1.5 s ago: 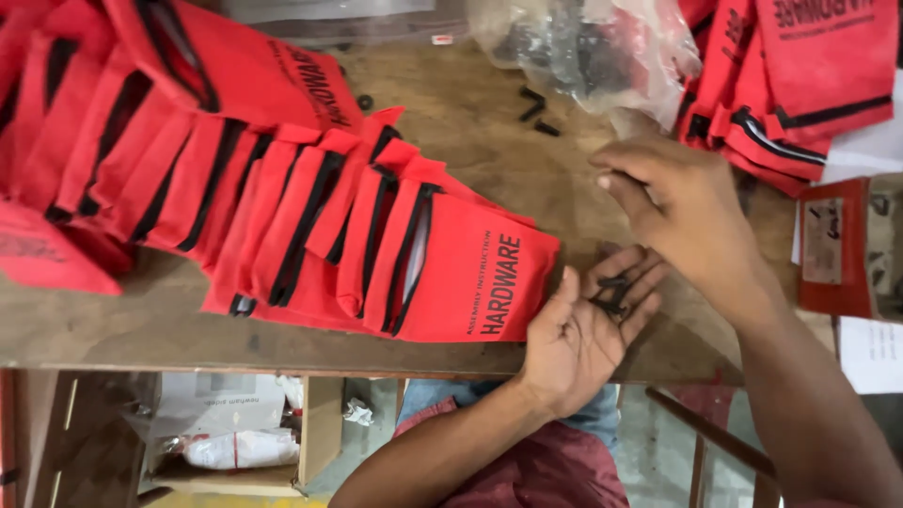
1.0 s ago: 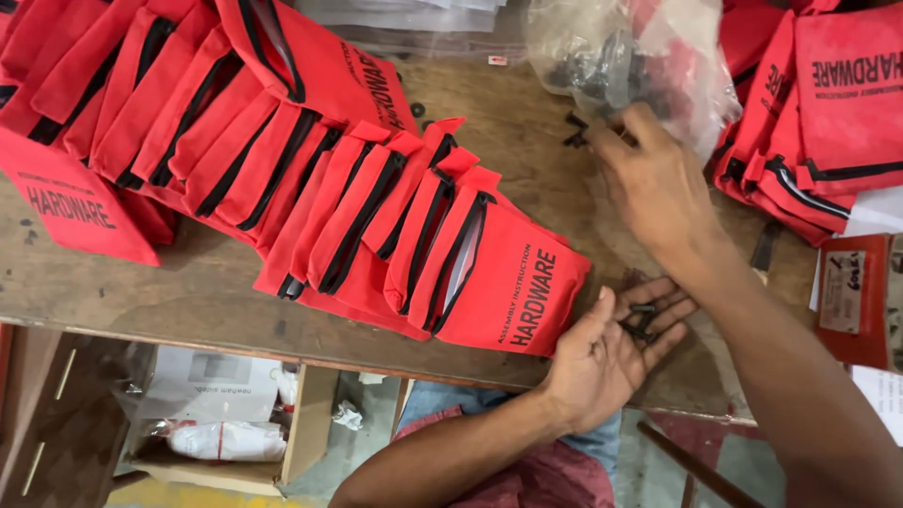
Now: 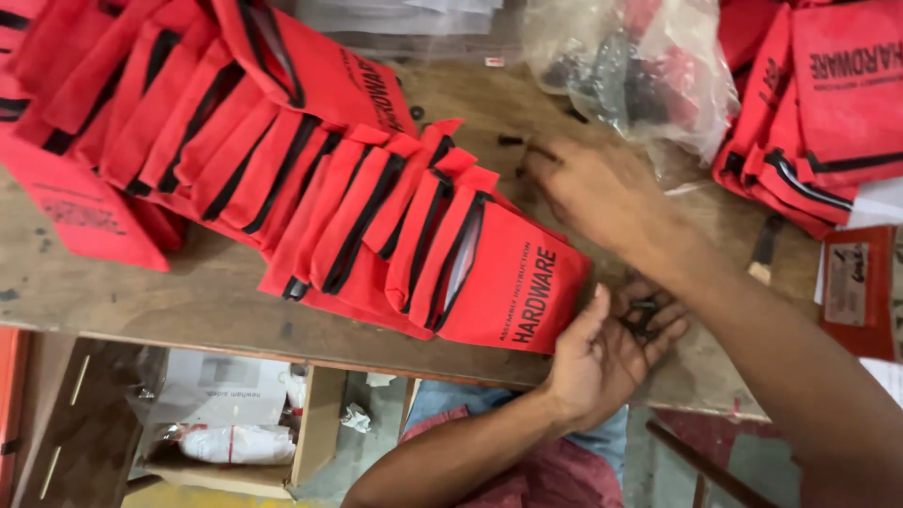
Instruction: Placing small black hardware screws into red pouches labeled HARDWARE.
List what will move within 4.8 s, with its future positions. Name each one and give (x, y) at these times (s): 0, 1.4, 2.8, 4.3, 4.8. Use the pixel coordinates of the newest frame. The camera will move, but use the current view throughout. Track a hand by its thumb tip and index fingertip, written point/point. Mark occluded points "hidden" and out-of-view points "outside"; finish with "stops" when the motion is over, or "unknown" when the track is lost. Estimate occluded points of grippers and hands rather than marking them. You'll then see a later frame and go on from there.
red HARDWARE zip pouch: (851, 90) (851, 90) (851, 90) (851, 90) (871, 103)
handful of black screws: (641, 317) (653, 315) (655, 314) (658, 325) (654, 341)
left hand: (595, 284)/(660, 286) (603, 281)/(677, 274) (599, 282)/(675, 275) (630, 298)/(679, 293) (629, 311)/(673, 312)
right hand: (546, 184)/(529, 164) (704, 327)/(711, 301) (673, 367)/(656, 329) (742, 348)/(720, 295) (869, 204)/(851, 156)

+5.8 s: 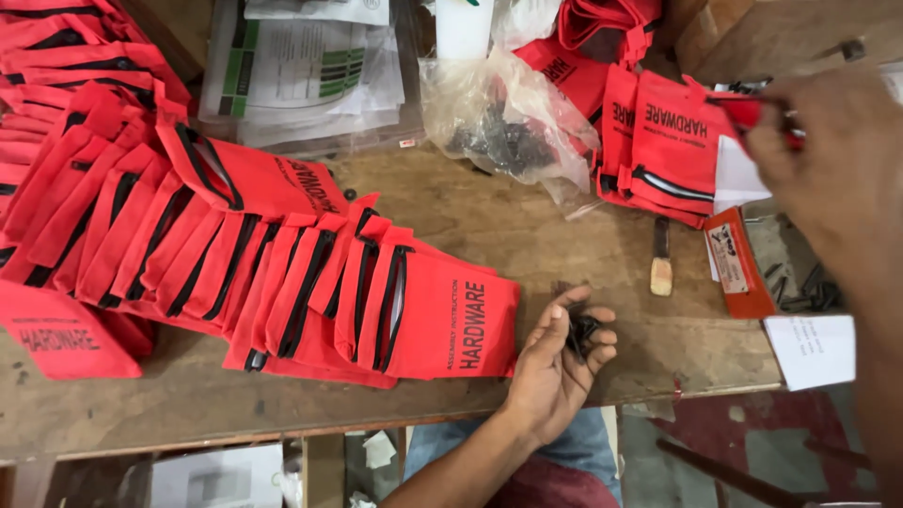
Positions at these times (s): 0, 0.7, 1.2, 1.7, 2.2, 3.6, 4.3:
red HARDWARE zip pouch: (748, 113) (621, 288) (619, 300) (607, 306) (609, 299) (411, 100) (289, 168)
handful of black screws: (581, 332) (569, 365) (574, 361) (596, 361) (612, 352) hidden hidden
left hand: (553, 309)/(586, 294) (539, 351)/(572, 332) (539, 335)/(578, 319) (546, 319)/(609, 305) (569, 301)/(623, 293) (517, 462)/(527, 441) (548, 422)/(560, 408)
right hand: (770, 125)/(777, 113) (596, 330)/(588, 315) (598, 343)/(586, 345) (623, 341)/(606, 337) (637, 327)/(620, 321) (404, 54)/(416, 58) (573, 187)/(561, 170)

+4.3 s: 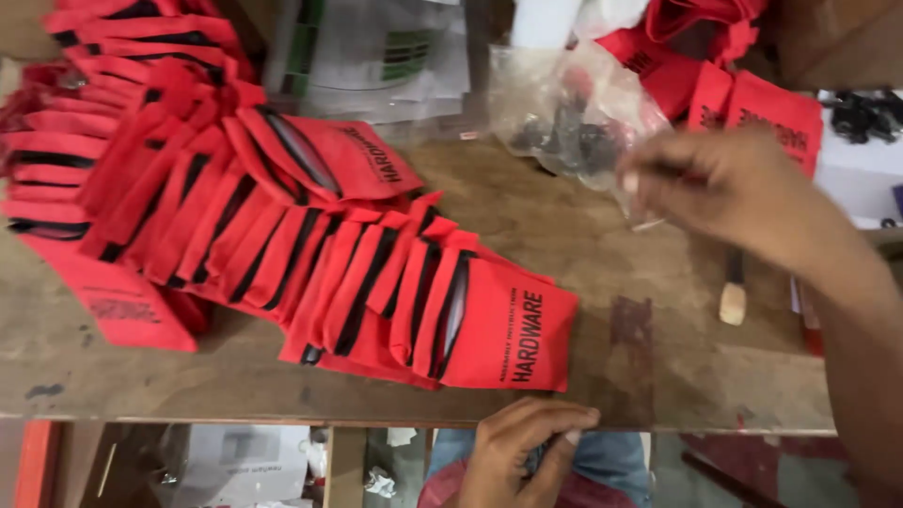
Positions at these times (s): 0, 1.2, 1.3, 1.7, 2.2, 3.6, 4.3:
clear plastic bag of screws: (576, 120) (573, 110) (565, 110) (562, 120) (562, 115) (576, 119) (606, 131)
left hand: (570, 433)/(584, 420) (610, 439)/(625, 425) (612, 437)/(624, 424) (615, 434)/(627, 423) (617, 437)/(629, 428) (606, 460)/(617, 453) (630, 479)/(648, 466)
right hand: (627, 194)/(615, 174) (592, 152)/(581, 110) (580, 151)/(576, 104) (550, 155)/(575, 91) (525, 144)/(547, 100) (564, 94)/(571, 78) (609, 228)/(618, 236)

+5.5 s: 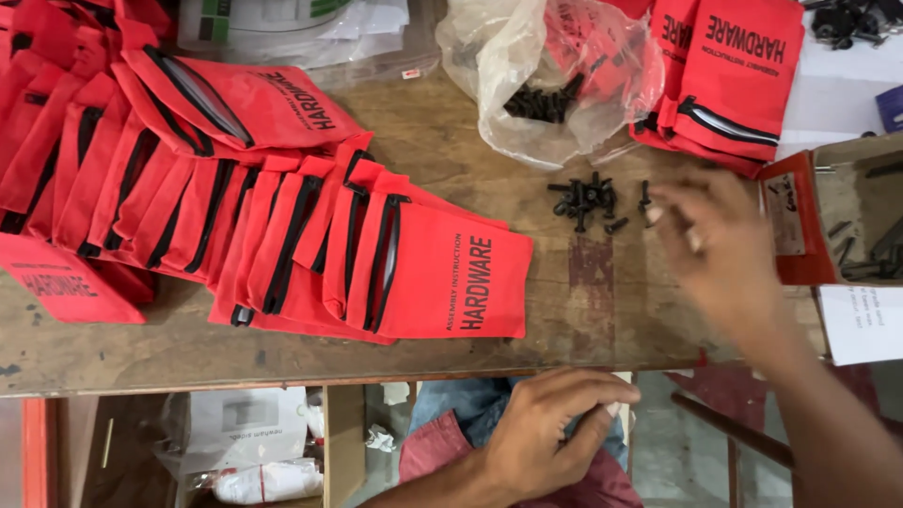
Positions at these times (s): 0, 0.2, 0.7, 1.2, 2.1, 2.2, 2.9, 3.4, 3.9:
left hand: (611, 409)/(630, 393) (617, 412)/(635, 397) (606, 418)/(625, 403) (605, 432)/(626, 419) (538, 297)/(589, 283) (536, 296)/(589, 284) (517, 296)/(586, 279) stops
right hand: (654, 209)/(654, 184) (640, 240)/(634, 212) (664, 217)/(636, 185) (645, 247)/(617, 215) (602, 330)/(586, 288) (604, 325)/(587, 281) (593, 215)/(609, 193) (632, 215)/(648, 192) (626, 209)/(628, 184)

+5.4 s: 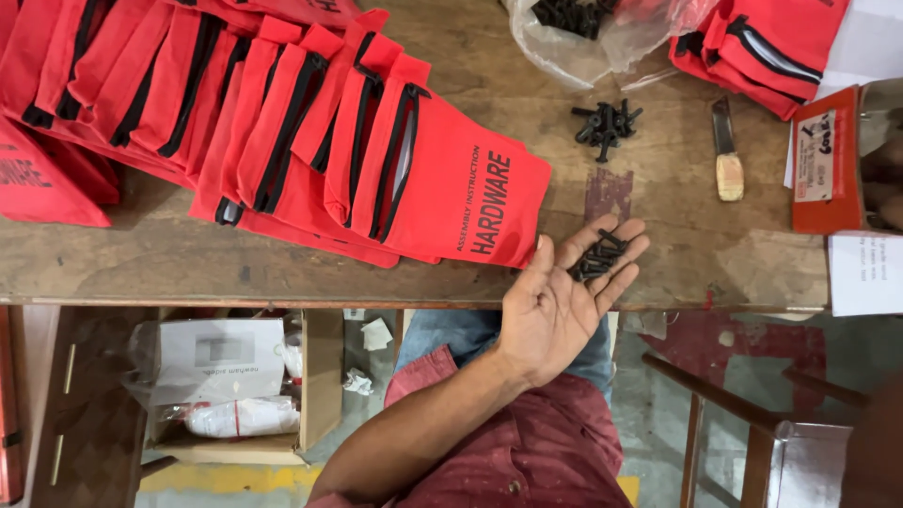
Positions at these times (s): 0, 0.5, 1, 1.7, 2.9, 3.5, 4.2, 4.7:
red HARDWARE zip pouch: (776, 40) (776, 40) (776, 40) (776, 40) outside (728, 232) (700, 230) (681, 230)
handful of black screws: (598, 255) (591, 259) (592, 253) (583, 253) (583, 264) (610, 277) (631, 267) hidden
left hand: (540, 234)/(614, 220) (532, 237)/(605, 220) (533, 232)/(606, 216) (553, 240)/(589, 215) (559, 245)/(591, 226) (592, 260)/(618, 239) (591, 209)/(659, 207) (643, 268)/(650, 244)

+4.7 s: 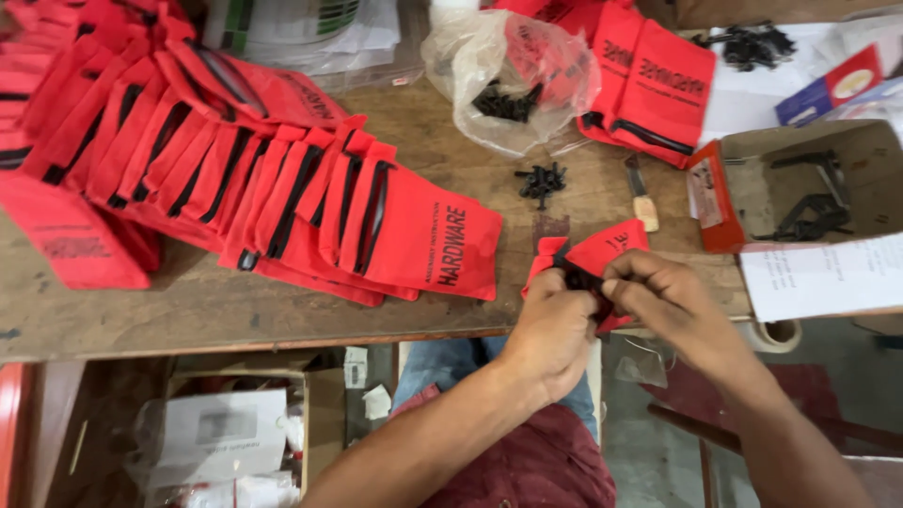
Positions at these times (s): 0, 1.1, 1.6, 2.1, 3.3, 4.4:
red HARDWARE zip pouch: (600, 261) (644, 252) (542, 230) outside (461, 228) (461, 228)
left hand: (594, 301)/(595, 279) (582, 336)/(581, 258) (577, 303)/(475, 223) (455, 321)/(411, 288) (515, 345)/(524, 307) (566, 274)/(590, 255)
right hand: (615, 288)/(608, 294) (707, 252)/(697, 247) (547, 322)/(536, 214) (329, 5)/(364, 8) (575, 138)/(560, 122) (610, 292)/(601, 264)

